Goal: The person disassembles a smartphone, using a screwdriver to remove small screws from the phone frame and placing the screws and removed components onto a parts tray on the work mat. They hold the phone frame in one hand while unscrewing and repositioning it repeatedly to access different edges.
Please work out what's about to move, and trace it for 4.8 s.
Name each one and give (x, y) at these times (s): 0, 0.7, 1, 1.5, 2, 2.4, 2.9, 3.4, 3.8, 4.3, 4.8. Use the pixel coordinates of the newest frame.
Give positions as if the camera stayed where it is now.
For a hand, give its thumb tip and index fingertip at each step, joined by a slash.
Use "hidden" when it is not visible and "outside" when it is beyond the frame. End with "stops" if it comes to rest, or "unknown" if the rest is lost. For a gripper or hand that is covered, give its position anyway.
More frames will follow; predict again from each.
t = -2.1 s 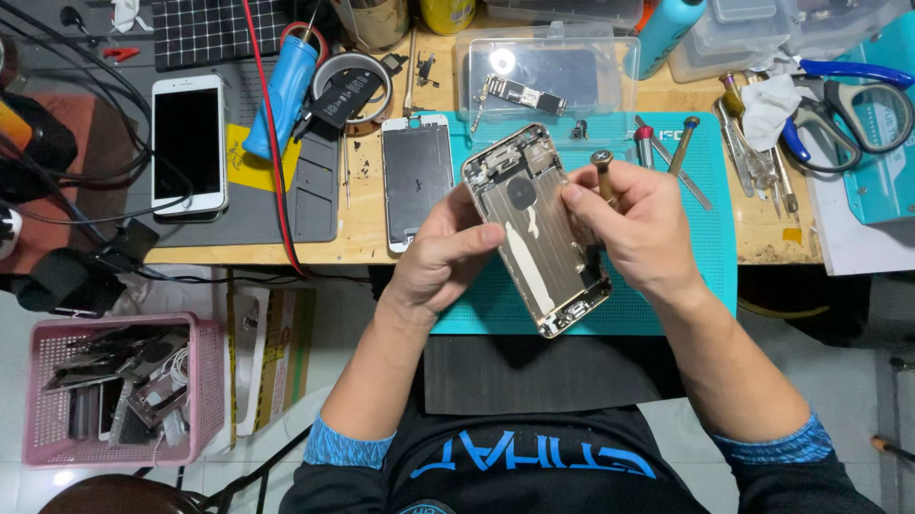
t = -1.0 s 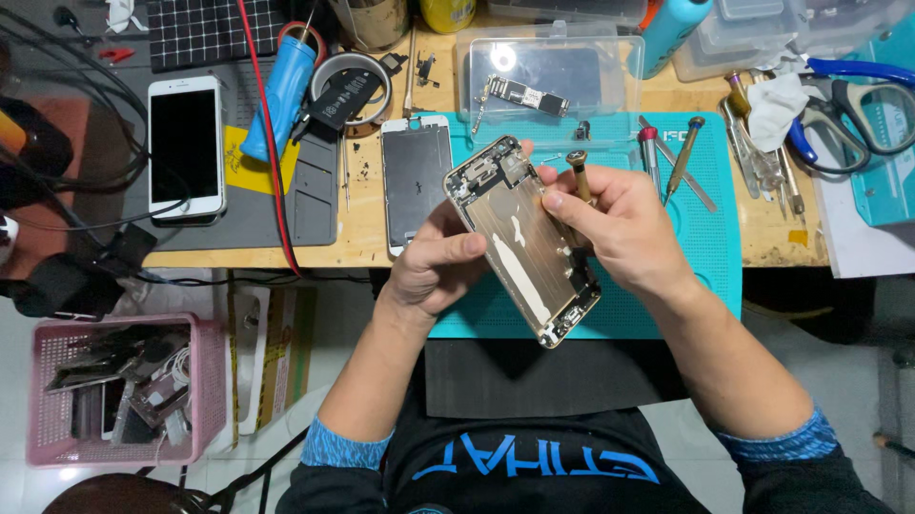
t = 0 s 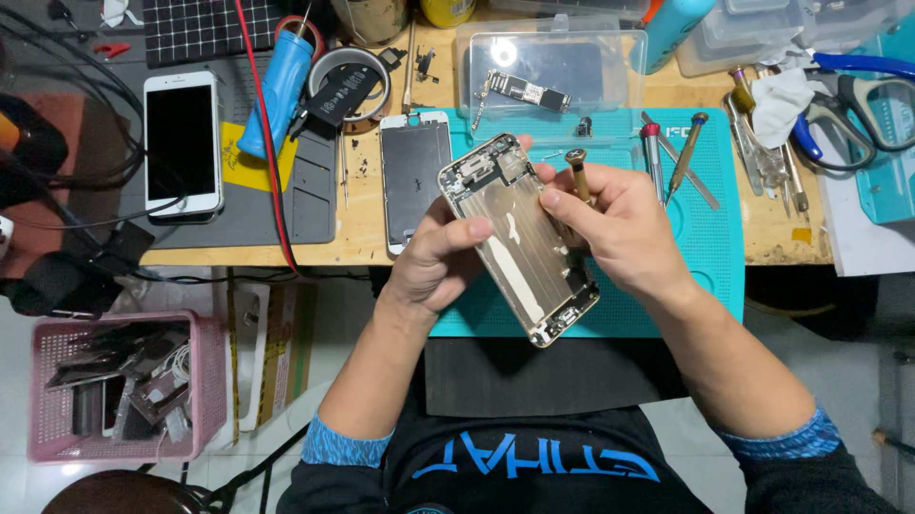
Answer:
gold phone rear housing: (519, 241) (401, 190) (432, 168) (435, 177) (439, 175) (441, 171) (431, 169) (422, 170) (426, 170) (431, 172) (433, 174)
brass precision screwdriver: (580, 181) (643, 133) (618, 147) (612, 150) (608, 154) (595, 148) (592, 133) (567, 162) (595, 165) (597, 151) (589, 142)
left hand: (486, 224)/(518, 143) (376, 136)/(420, 103) (429, 149)/(430, 99) (422, 154)/(397, 83) (435, 157)/(443, 129) (436, 155)/(444, 124) (426, 152)/(432, 122) (417, 155)/(423, 123) (421, 155)/(427, 124) (426, 157)/(431, 127) (428, 160)/(435, 129)
right hand: (549, 194)/(542, 201) (673, 94)/(629, 132) (615, 148)/(613, 140) (591, 156)/(581, 141) (582, 161)/(579, 146) (573, 158)/(572, 143) (573, 139)/(570, 120) (561, 169)/(546, 153) (586, 172)/(591, 164) (590, 154)/(582, 141) (583, 152)/(575, 136)

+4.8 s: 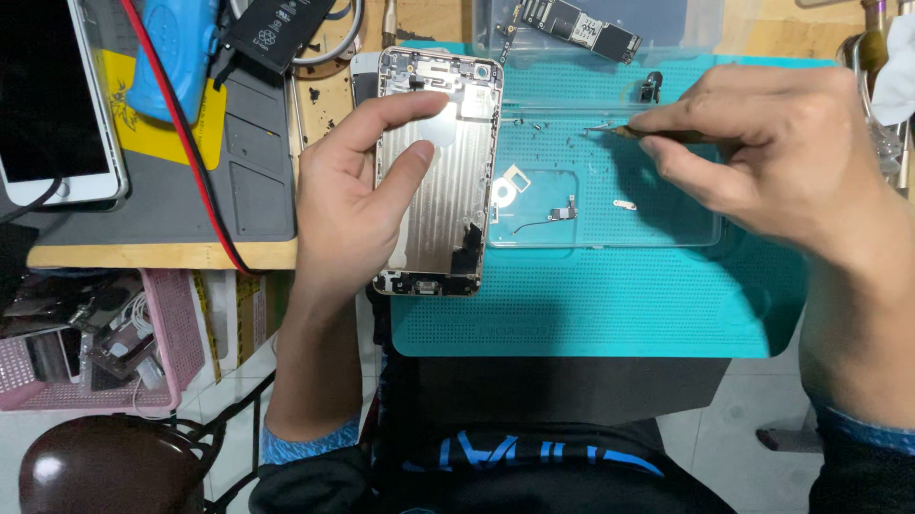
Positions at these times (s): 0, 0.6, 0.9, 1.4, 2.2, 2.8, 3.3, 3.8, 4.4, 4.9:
gold phone rear housing: (435, 174) (438, 176) (442, 179) (447, 182) (530, 206) (539, 228) (539, 215) (586, 246) (460, 193) (435, 209)
brass precision screwdriver: (672, 136) (654, 139) (656, 137) (673, 138) (688, 180) (696, 190) (788, 150) (841, 167) (759, 157) (760, 116)
left hand: (426, 151)/(439, 104) (430, 152)/(447, 109) (434, 153)/(454, 115) (444, 158)/(461, 124) (556, 196)/(548, 164) (555, 194)/(550, 177) (568, 164)/(566, 149) (605, 190)/(609, 168) (460, 132)/(454, 113) (427, 141)/(424, 128)
right hand: (659, 149)/(652, 122) (642, 155)/(634, 126) (645, 155)/(638, 128) (663, 150)/(649, 128) (663, 179)/(657, 151) (658, 196)/(654, 164) (745, 157)/(753, 123) (801, 163)/(814, 132) (727, 158)/(728, 130) (719, 138)/(734, 110)

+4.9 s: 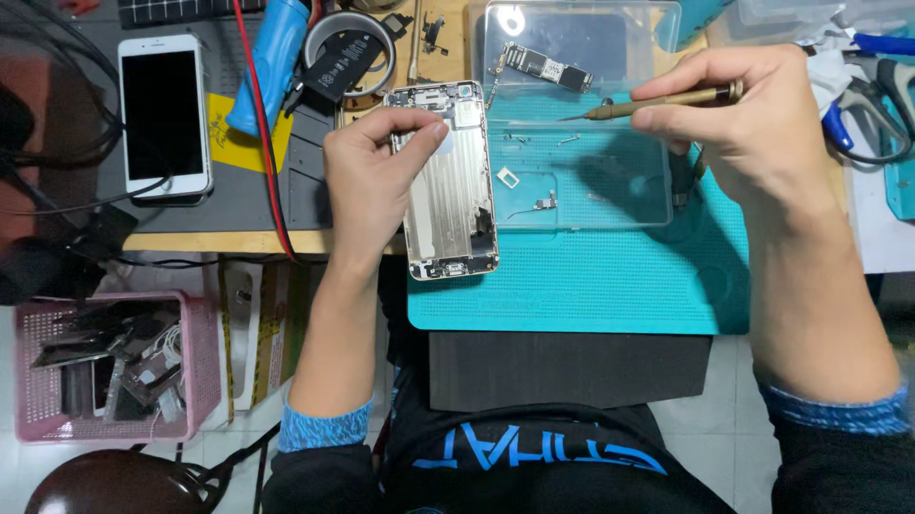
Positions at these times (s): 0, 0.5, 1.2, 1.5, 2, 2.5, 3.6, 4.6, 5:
gold phone rear housing: (445, 181) (471, 196) (502, 211) (509, 208) (515, 218) (525, 233) (526, 237) (525, 267) (524, 265)
brass precision screwdriver: (665, 101) (639, 118) (690, 112) (603, 166) (616, 181) (630, 195) (638, 202) (606, 217) (583, 219)
left hand: (439, 129)/(437, 122) (471, 140)/(468, 131) (507, 157)/(505, 149) (514, 155)/(510, 146) (522, 166)/(518, 154) (535, 189)/(534, 175) (541, 197)/(541, 181) (528, 229)/(511, 137) (535, 226)/(534, 155)
right hand: (641, 119)/(648, 100) (626, 117)/(620, 127) (686, 97)/(681, 117) (625, 180)/(634, 169) (590, 187)/(587, 164) (600, 197)/(603, 179) (601, 202)/(601, 185) (583, 223)/(585, 201) (570, 227)/(563, 204)

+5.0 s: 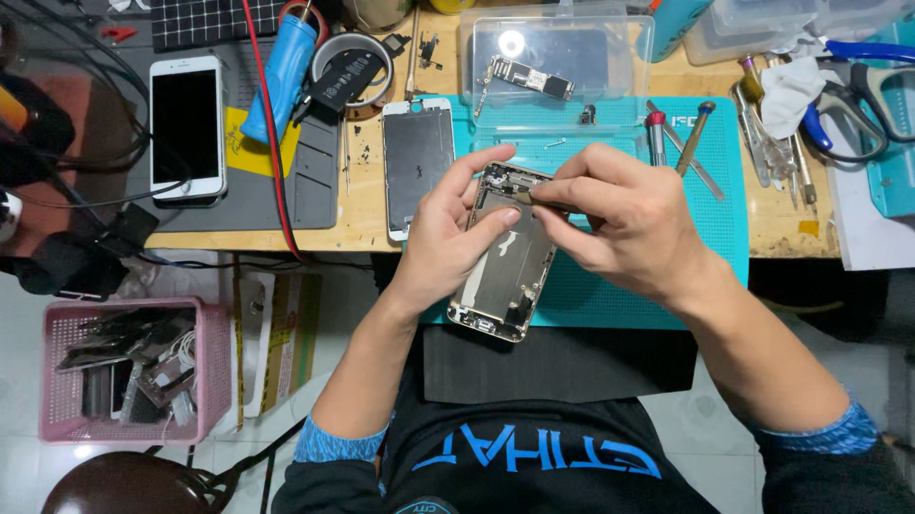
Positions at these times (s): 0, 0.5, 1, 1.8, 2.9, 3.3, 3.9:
brass precision screwdriver: (555, 206) (557, 205) (558, 205) (557, 204) (540, 205) (535, 199) (524, 202)
left hand: (515, 216)/(512, 150) (519, 215)/(518, 150) (521, 215)/(520, 150) (490, 203)/(510, 141) (480, 201)/(498, 142) (478, 201)/(495, 142) (472, 202)/(489, 142)
right hand: (544, 214)/(535, 192) (543, 212)/(539, 190) (542, 212)/(540, 190) (542, 208)/(538, 188) (519, 219)/(520, 184) (518, 202)/(521, 178) (508, 209)/(517, 189)

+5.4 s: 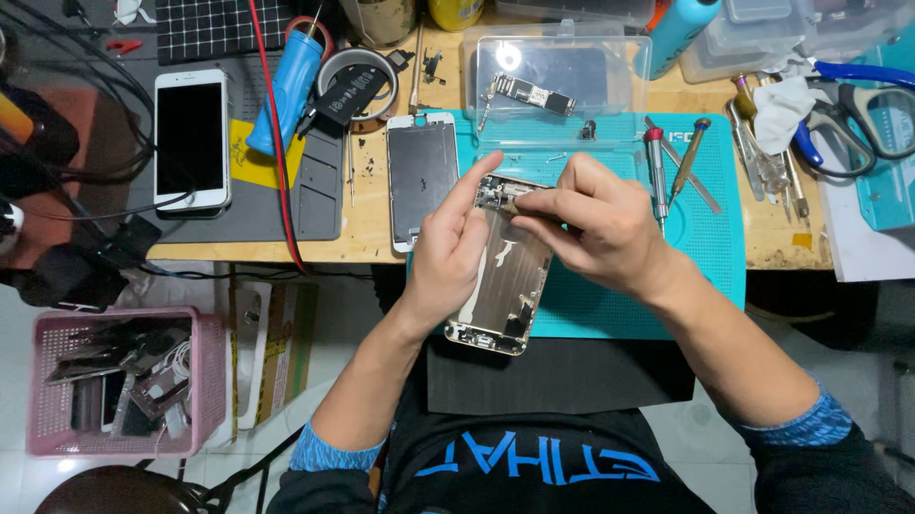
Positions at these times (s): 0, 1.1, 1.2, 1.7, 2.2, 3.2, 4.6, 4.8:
gold phone rear housing: (500, 266) (552, 255) (553, 255) (558, 252) (551, 251) (553, 247) (540, 228) (544, 229)
brass precision screwdriver: (529, 213) (590, 180) (589, 180) (588, 177) (582, 181) (586, 181) (540, 210) (541, 210)
left hand: (480, 215)/(492, 155) (498, 234)/(514, 132) (501, 237)/(512, 140) (502, 215)/(518, 137) (495, 197)/(504, 174) (517, 239)/(515, 137) (495, 216)/(499, 176) (499, 220)/(503, 177)
right hand: (517, 225)/(524, 201) (568, 194)/(551, 205) (568, 195)/(549, 206) (566, 195)/(550, 203) (557, 195)/(547, 208) (562, 190)/(544, 195) (548, 226)/(551, 208) (551, 229)/(554, 207)

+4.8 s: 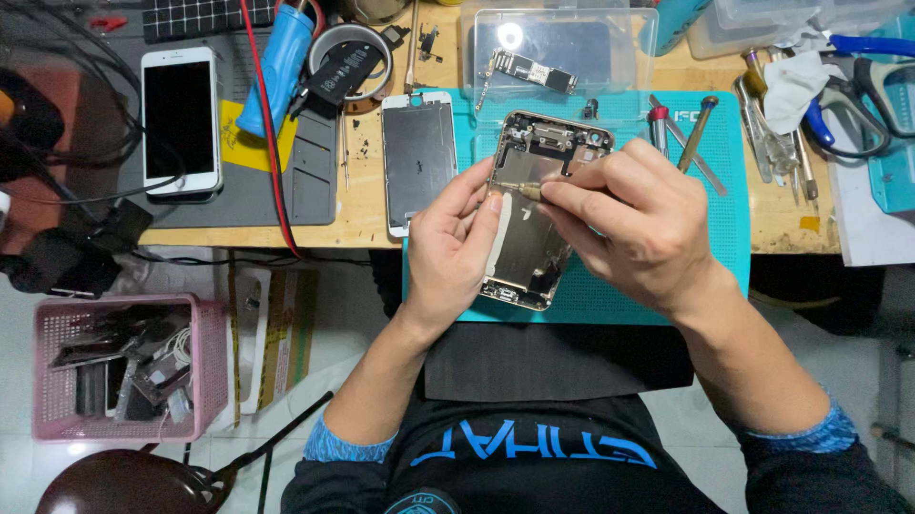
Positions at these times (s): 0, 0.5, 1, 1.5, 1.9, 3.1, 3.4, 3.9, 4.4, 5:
gold phone rear housing: (543, 211) (541, 212) (547, 206) (558, 203) (535, 161) (513, 167) (509, 168) stops
brass precision screwdriver: (540, 191) (539, 193) (540, 196) (568, 186) (646, 181) (630, 184) (624, 178) (622, 176) (637, 179) (627, 177)
left hand: (496, 202)/(501, 157) (496, 203)/(501, 158) (501, 200)/(505, 156) (528, 192)/(539, 154) (502, 167)/(502, 123) (532, 216)/(530, 204) (532, 217)/(532, 205) (530, 220)/(531, 210) stops
right hand: (551, 211)/(553, 188) (546, 211)/(550, 188) (540, 205)/(552, 185) (567, 200)/(582, 177) (620, 176)/(625, 177) (595, 199)/(599, 193) (591, 197)/(595, 191) (590, 201)/(591, 196) (590, 208)/(603, 202) (580, 198)/(594, 199)

